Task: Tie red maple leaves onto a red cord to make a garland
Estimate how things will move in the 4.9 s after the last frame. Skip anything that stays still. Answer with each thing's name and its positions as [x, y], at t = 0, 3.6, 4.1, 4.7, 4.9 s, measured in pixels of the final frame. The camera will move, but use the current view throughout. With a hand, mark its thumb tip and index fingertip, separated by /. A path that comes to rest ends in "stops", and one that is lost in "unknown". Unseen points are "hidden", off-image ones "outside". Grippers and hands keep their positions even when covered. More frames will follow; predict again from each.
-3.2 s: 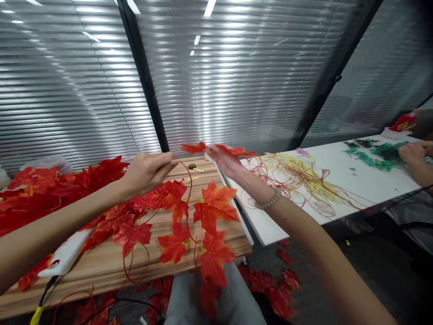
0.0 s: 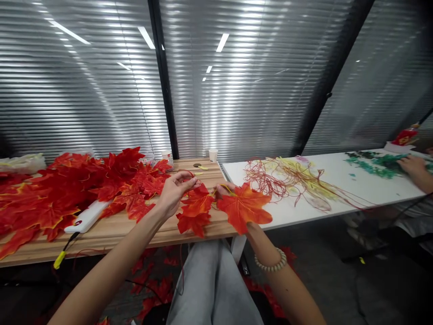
red cord garland with maple leaves: [196, 209] [208, 181] stops
orange-red maple leaf sprig: [244, 206] [191, 195] stops
left hand: [200, 180]/[194, 177] [187, 183]/[186, 183] stops
right hand: [217, 189]/[215, 186] [190, 178]/[190, 183] [189, 182]/[189, 188] stops

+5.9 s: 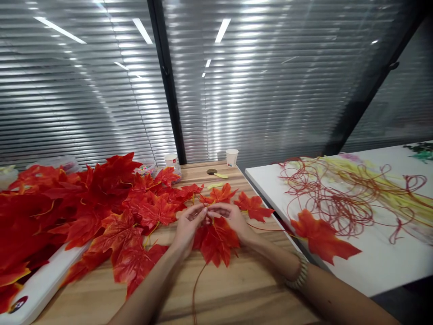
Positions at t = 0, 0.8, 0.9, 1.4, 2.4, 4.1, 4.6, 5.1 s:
red cord garland with maple leaves: [252, 208] [258, 211] [260, 213] [239, 209] [235, 208] [243, 211] [232, 207] [223, 205]
orange-red maple leaf sprig: [217, 237] [223, 239] [226, 234] [230, 217] [216, 235] [216, 235] hidden hidden
red maple leaf sprig: [135, 263] [135, 263] [135, 263] [135, 263] [135, 263] [135, 263] [135, 263] [137, 212]
left hand: [208, 210]/[207, 205] [212, 220]/[214, 209] [215, 226]/[219, 214] [208, 216]/[213, 219] [182, 197]/[185, 197] [211, 217]/[211, 212] unknown
right hand: [209, 216]/[206, 210] [218, 204]/[217, 202] [223, 198]/[222, 196] [246, 182]/[244, 182] [196, 239]/[196, 241] [198, 212]/[192, 209] [157, 226]/[151, 222] [161, 205]/[156, 206]

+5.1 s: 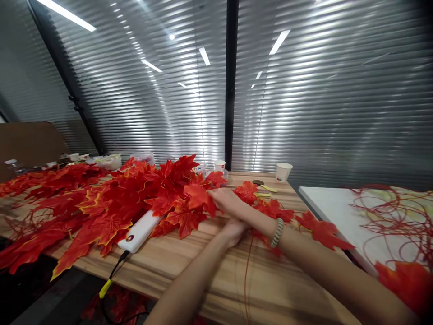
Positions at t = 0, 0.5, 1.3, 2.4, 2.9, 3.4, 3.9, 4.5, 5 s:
red cord garland with maple leaves: [276, 213] [284, 223] [303, 223] stops
red maple leaf sprig: [200, 198] [232, 186] [262, 222] [265, 232] [266, 233] [263, 234] stops
left hand: [257, 215]/[255, 214] [258, 219]/[255, 216] [245, 206]/[241, 204] [250, 209]/[246, 206] [253, 211]/[248, 208] [253, 213]/[249, 208] [255, 214]/[251, 211] [255, 215]/[251, 213] [253, 211]/[255, 209]
right hand: [215, 198]/[211, 198] [235, 176]/[230, 174] [257, 213]/[250, 208] [254, 216]/[246, 212] [255, 216]/[246, 213] [255, 217]/[247, 216] [255, 217]/[249, 218] stops

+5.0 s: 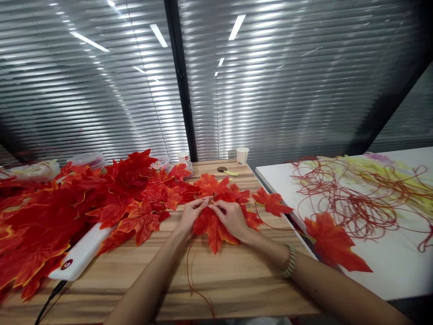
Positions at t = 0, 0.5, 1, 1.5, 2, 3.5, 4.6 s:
red maple leaf sprig: [215, 226] [200, 209] [206, 183] [227, 183] [254, 180] [255, 186] [255, 186]
right hand: [211, 206]/[209, 209] [210, 206]/[206, 212] [213, 213]/[205, 199] [222, 197]/[215, 197] [236, 183]/[233, 182] [213, 204]/[214, 209] [211, 206]/[208, 210]

